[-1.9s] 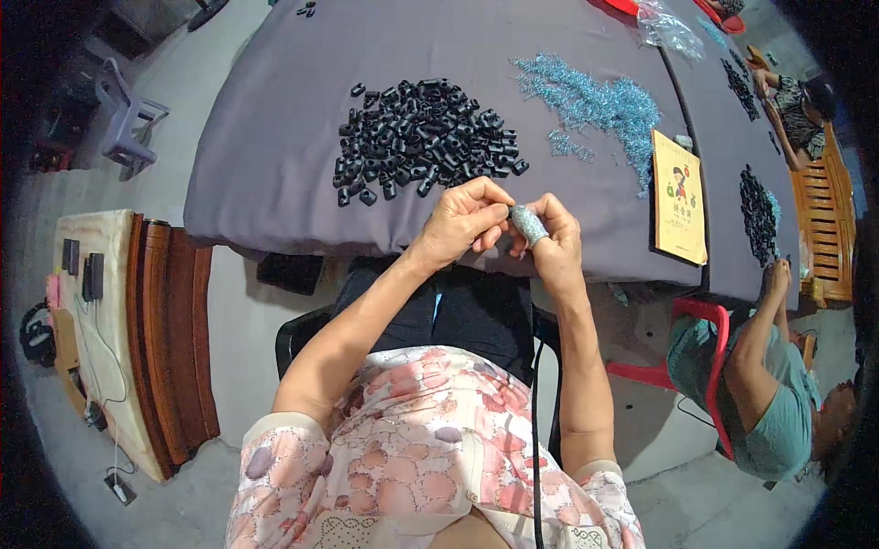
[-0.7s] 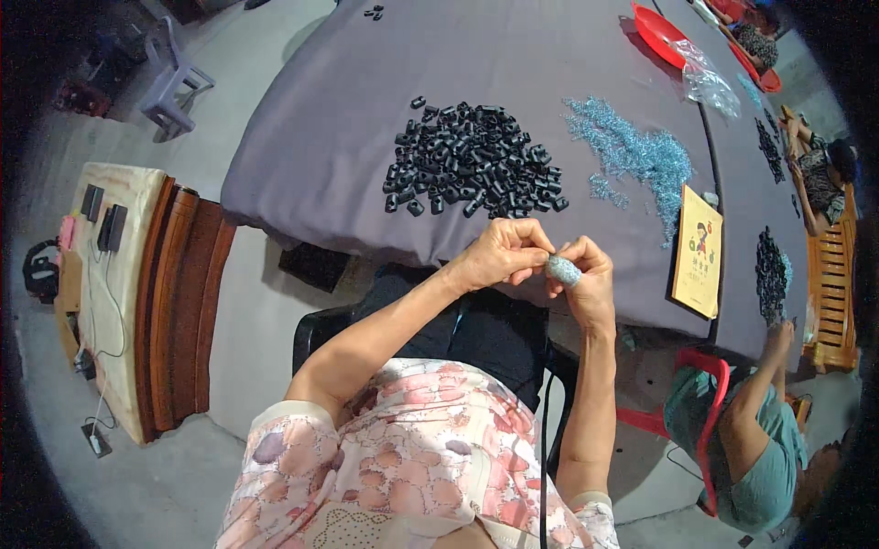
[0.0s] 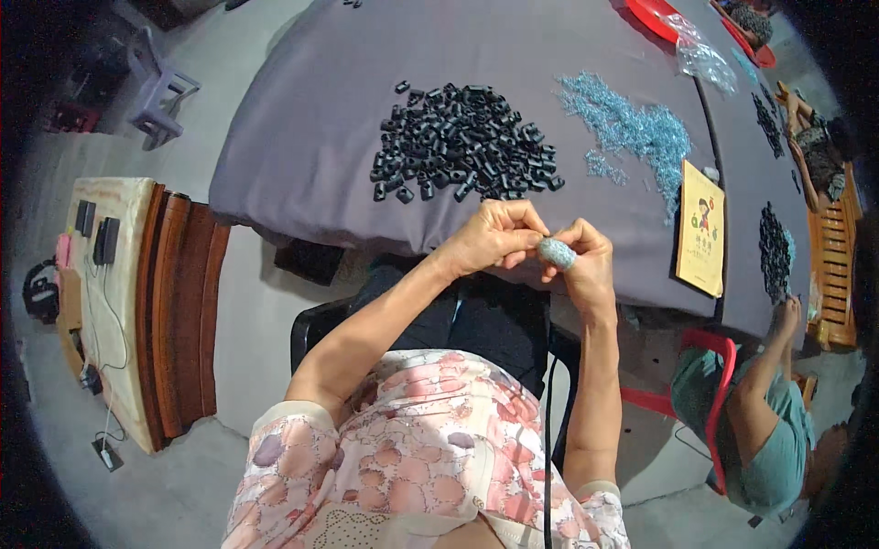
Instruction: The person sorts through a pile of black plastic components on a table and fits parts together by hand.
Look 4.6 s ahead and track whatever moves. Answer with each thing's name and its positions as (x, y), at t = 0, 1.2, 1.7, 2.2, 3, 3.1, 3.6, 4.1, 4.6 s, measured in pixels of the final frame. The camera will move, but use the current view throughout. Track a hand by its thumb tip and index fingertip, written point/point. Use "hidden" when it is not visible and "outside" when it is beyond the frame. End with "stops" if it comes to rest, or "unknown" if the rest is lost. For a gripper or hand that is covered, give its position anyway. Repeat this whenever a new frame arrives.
black plastic clip assembly: hidden (548, 229) (548, 226) (548, 222) (557, 227) (553, 228) (426, 170) hidden hidden
left hand: (542, 236)/(545, 238) (541, 206)/(551, 206) (558, 231)/(561, 216) (550, 230)/(555, 208) (560, 235)/(571, 224) (559, 237)/(571, 226) (427, 188)/(433, 160) (337, 156)/(338, 145) (342, 157)/(342, 151)
right hand: (543, 239)/(557, 245) (534, 237)/(547, 217) (548, 235)/(557, 225) (548, 242)/(555, 213) (629, 219)/(614, 200) (629, 220)/(614, 201) (611, 219)/(603, 199) (612, 184)/(604, 174) (595, 162)/(591, 152)

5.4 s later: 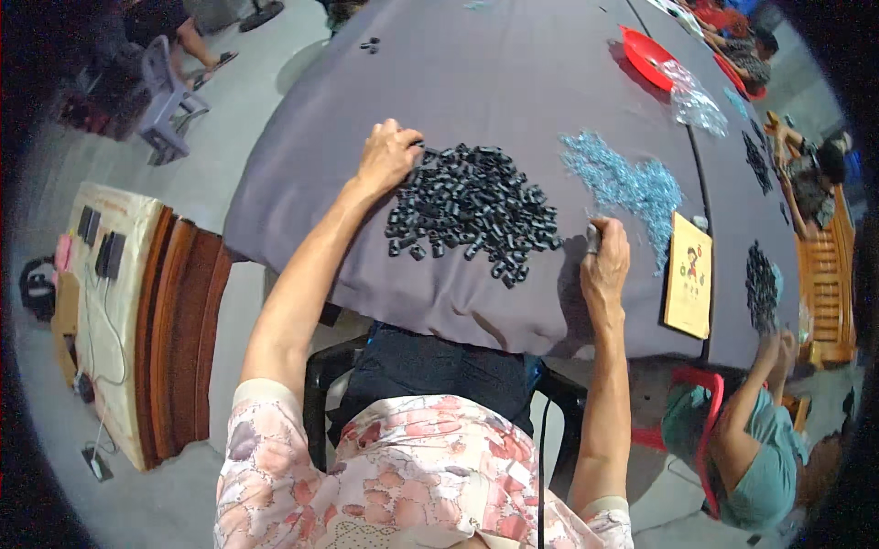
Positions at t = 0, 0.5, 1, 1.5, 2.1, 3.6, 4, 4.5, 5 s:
black plastic clip half: (418, 144) (417, 141) (546, 257) (534, 257) (514, 257) (515, 284) (510, 280) (498, 256) (500, 257)
small bluish metal spring: (591, 220) (580, 244) (554, 256) (537, 263) (535, 258) hidden hidden hidden hidden
left hand: (417, 149)/(418, 139) (415, 148)/(416, 147) (535, 262)/(543, 249) (532, 261)/(533, 262) (516, 268)/(522, 244) (509, 283)/(516, 275) (506, 279)/(509, 277) (492, 251)/(495, 248) (491, 250)/(495, 248)
right hand: (598, 241)/(595, 225) (584, 258)/(583, 239) (560, 259)/(561, 247) (540, 270)/(540, 262) (547, 264)/(546, 257) (518, 294)/(521, 285) (513, 293)/(512, 282) (561, 266)/(557, 256) (581, 230)/(580, 218)

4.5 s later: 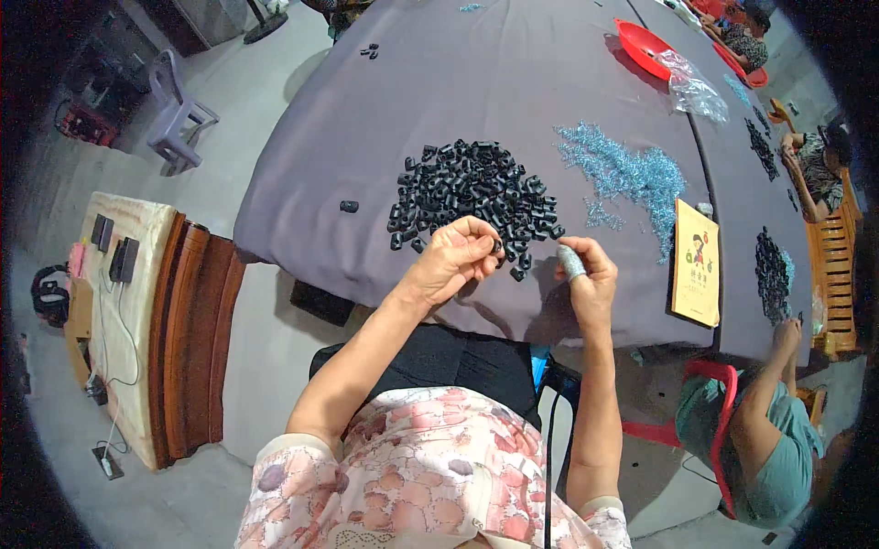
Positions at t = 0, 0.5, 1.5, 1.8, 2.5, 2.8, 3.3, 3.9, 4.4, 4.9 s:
black plastic clip half: (496, 246) (499, 246) (499, 249) (500, 250) (507, 250) (504, 247) (507, 250) (510, 257) stops
black plastic clip half: hidden hidden hidden hidden hidden (547, 201) (533, 249) (514, 259) stops
left hand: (489, 241)/(493, 238) (489, 240)/(493, 238) (489, 241)/(495, 239) (489, 242)/(495, 240) (498, 249)/(507, 241) (494, 244)/(500, 241) (500, 247)/(504, 242) (505, 257)/(509, 249) stops
right hand: (561, 254)/(556, 244) (578, 216)/(576, 205) (558, 238)/(554, 224) (547, 217)/(542, 204) (541, 209)/(541, 204) (561, 209)/(555, 193) (546, 266)/(537, 250) (531, 275)/(521, 259) (531, 279)/(520, 261) (523, 269)/(519, 259)

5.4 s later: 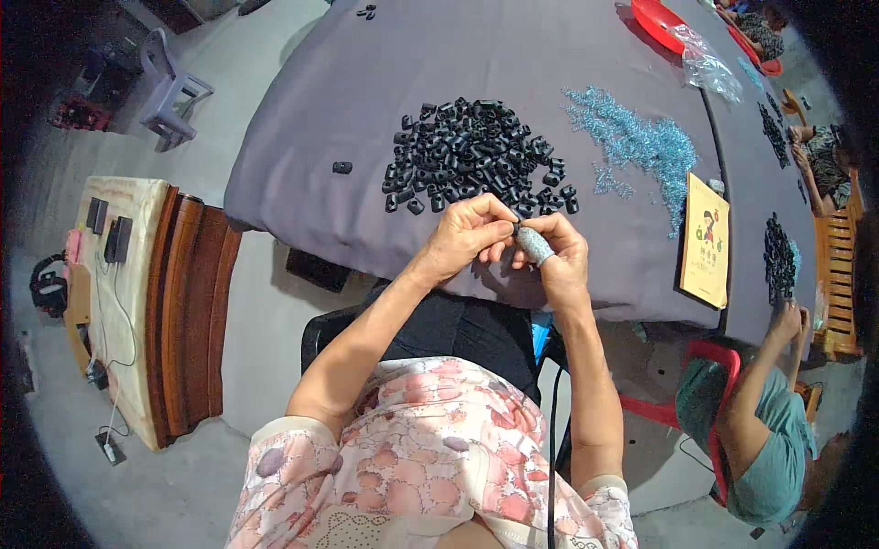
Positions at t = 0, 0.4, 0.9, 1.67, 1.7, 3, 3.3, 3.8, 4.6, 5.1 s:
black plastic clip half: (515, 228) (517, 232) (513, 243) (514, 234) (514, 235) (514, 236) (524, 235) (522, 230) (518, 222) (498, 211)
black plastic clip half: (519, 226) (520, 233) hidden hidden hidden (516, 236) (527, 235) (524, 231) (519, 224) (500, 213)
left hand: (511, 224)/(514, 224) (510, 231)/(514, 230) (512, 239)/(511, 243) (507, 233)/(509, 234) (507, 233)/(508, 234) (510, 214)/(514, 225) (508, 203)/(516, 218) (519, 230)/(522, 224) (511, 224)/(515, 214) (493, 219)/(498, 204)
right hand: (524, 234)/(524, 229) (519, 239)/(526, 239) (519, 246)/(523, 246) (518, 240)/(521, 239) (518, 241)/(520, 240) (508, 255)/(507, 222) (517, 248)/(522, 217) (506, 253)/(520, 224) (584, 192)/(583, 177) (608, 170)/(608, 166)

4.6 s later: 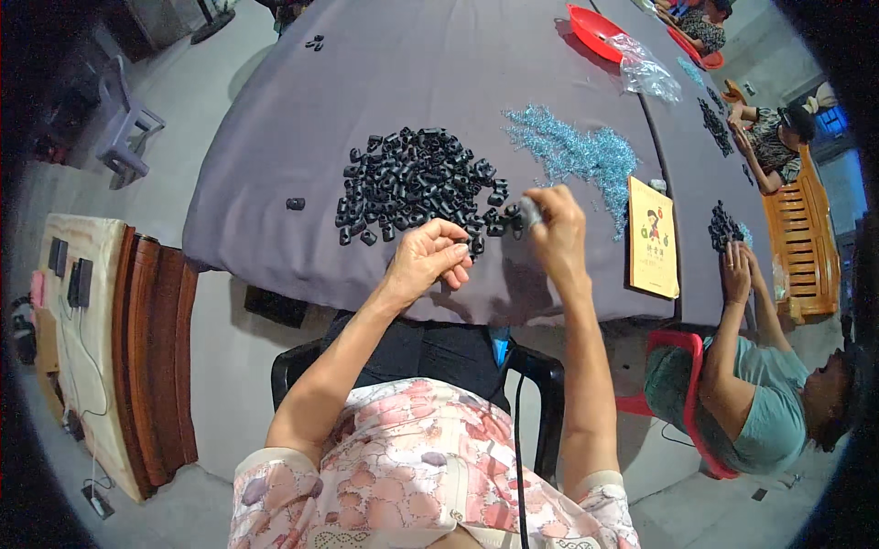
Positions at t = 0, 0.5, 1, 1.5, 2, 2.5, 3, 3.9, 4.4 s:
black plastic clip half: (468, 244) (450, 236) (393, 220) (342, 206) (299, 196) stops
black plastic clip half: (470, 246) (452, 237) (395, 220) (344, 207) (300, 196) stops
small bluish metal spring: hidden hidden hidden (536, 215) (550, 213) (538, 213) (526, 220) (512, 228) (491, 232)
left hand: (462, 246)/(465, 237) (444, 243)/(448, 229) (306, 205)/(307, 194) (313, 203)/(310, 182) (506, 228)/(513, 218) (520, 220)/(519, 216) (487, 240)/(494, 230) (481, 239)/(489, 224) (476, 234)/(482, 220)
right hand: (529, 209)/(527, 195) (551, 184)/(551, 181) (564, 181)/(559, 172) (540, 222)/(538, 208) (552, 222)/(551, 211) (541, 223)/(540, 214) (534, 237)/(533, 218) (527, 245)/(523, 224) (509, 253)/(501, 233)

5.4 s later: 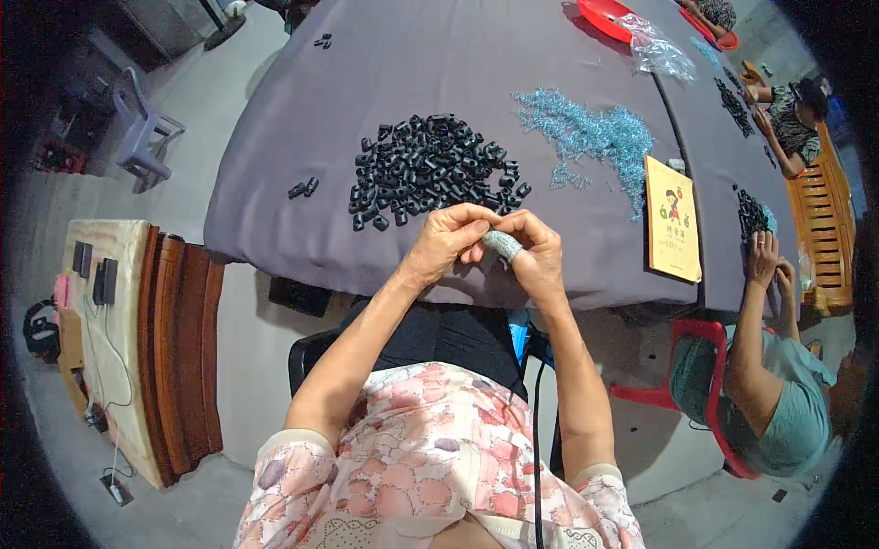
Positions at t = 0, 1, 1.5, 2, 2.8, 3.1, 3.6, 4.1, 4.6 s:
black plastic clip half: hidden hidden (510, 184) (505, 214) (499, 225) (499, 229) hidden hidden hidden
left hand: (486, 223)/(496, 218) (474, 207)/(485, 205) (480, 214)/(489, 205) (485, 217)/(490, 211) (490, 228)/(495, 225) (491, 231)/(497, 229) (494, 240)/(498, 240) stops
right hand: (495, 237)/(498, 232) (514, 189)/(509, 181) (521, 199)/(517, 184) (512, 226)/(507, 213) (507, 234)/(504, 231) (506, 236)/(505, 232) (503, 242)/(508, 242) (502, 243)/(508, 245) (492, 240)/(496, 235)

